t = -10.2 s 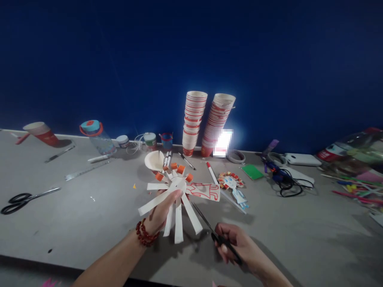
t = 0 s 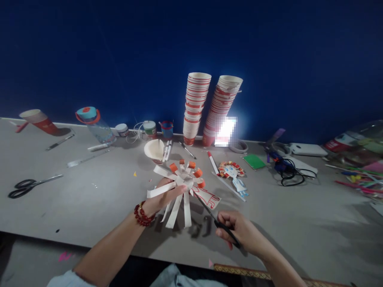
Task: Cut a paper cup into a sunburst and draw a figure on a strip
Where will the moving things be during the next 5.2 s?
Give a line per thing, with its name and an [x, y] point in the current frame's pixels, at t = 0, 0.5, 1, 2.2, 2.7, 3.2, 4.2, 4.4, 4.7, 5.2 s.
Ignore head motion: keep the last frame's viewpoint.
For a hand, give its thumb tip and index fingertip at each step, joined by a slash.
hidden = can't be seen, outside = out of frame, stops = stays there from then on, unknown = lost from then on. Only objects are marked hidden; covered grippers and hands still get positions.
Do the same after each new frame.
paper cup sunburst with red figure: [184, 184] [184, 183] [184, 184] [182, 190] [184, 187] [180, 184] [189, 168] [186, 167] [179, 166] [179, 164]
black-handled scissors: [216, 221] [213, 221] [206, 193] [194, 197] [186, 201] [230, 201] [224, 190] [218, 190] [211, 196] [207, 213]
left hand: [183, 184]/[186, 181] [184, 183]/[186, 179] [185, 183]/[187, 184] [187, 193]/[190, 194] [183, 196]/[187, 193] [186, 183]/[189, 187] [175, 179]/[189, 177] [193, 196]/[197, 177] [191, 189]/[190, 173] [187, 188]/[188, 171]
right hand: [212, 231]/[227, 230] [208, 235]/[220, 233] [202, 196]/[209, 191] [199, 201]/[199, 192] [200, 202]/[193, 197] [216, 200]/[229, 199] [210, 194]/[217, 193] [204, 194]/[213, 193] [198, 205]/[208, 200] [207, 222]/[213, 222]

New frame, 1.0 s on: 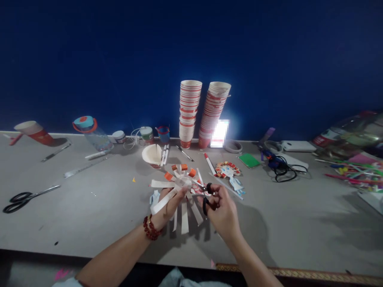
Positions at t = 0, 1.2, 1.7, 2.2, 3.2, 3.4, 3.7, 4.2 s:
paper cup sunburst with red figure: [183, 186] [181, 192] [183, 189] [179, 186] [187, 170] [184, 169] [177, 169] [177, 167]
black-handled scissors: [204, 194] [193, 198] [186, 203] [227, 199] [221, 190] [216, 190] [210, 196] [206, 213]
left hand: [183, 185]/[186, 186] [186, 195]/[189, 195] [183, 198]/[186, 195] [185, 184]/[188, 188] [173, 181]/[187, 179] [192, 197]/[195, 179] [190, 190]/[188, 175] [186, 190]/[186, 174]
right hand: [201, 197]/[207, 191] [199, 202]/[198, 193] [199, 203]/[192, 199] [214, 200]/[226, 198] [208, 194]/[215, 193] [202, 194]/[211, 193] [197, 206]/[207, 200] [206, 222]/[212, 222]

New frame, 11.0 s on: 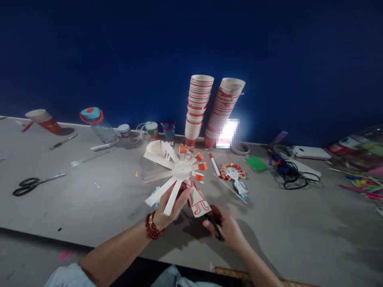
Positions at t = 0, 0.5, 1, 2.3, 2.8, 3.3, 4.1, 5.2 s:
paper cup sunburst with red figure: hidden hidden hidden [177, 171] [180, 172] [183, 172] [186, 174] [186, 174]
black-handled scissors: [210, 219] [210, 220] [209, 221] [207, 220] [214, 214] [223, 222] [227, 226] [226, 226]
right hand: [201, 220]/[209, 223] [199, 220]/[204, 222] [198, 220]/[211, 224] [196, 221]/[210, 225] [208, 221]/[222, 224] [220, 235]/[236, 232] [222, 240]/[240, 234] [223, 240]/[239, 235]

